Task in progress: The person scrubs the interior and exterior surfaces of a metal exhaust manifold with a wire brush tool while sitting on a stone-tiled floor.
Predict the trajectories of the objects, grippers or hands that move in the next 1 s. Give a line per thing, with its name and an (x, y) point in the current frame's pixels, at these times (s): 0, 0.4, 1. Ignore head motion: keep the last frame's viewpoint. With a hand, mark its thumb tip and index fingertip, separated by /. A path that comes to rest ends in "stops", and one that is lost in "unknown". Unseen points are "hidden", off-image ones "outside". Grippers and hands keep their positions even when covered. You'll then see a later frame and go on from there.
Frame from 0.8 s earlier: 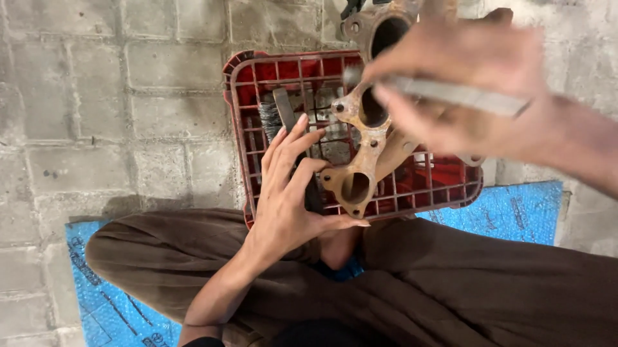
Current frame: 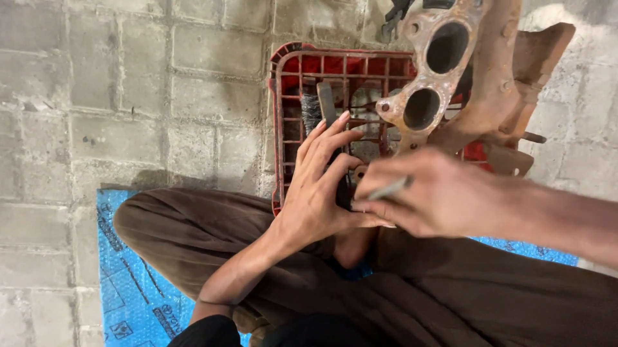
gray metal wire brush tool: (384, 192) (391, 164) (417, 153)
right hand: (374, 198)/(365, 201) (376, 182)/(369, 177) (395, 174)/(385, 172)

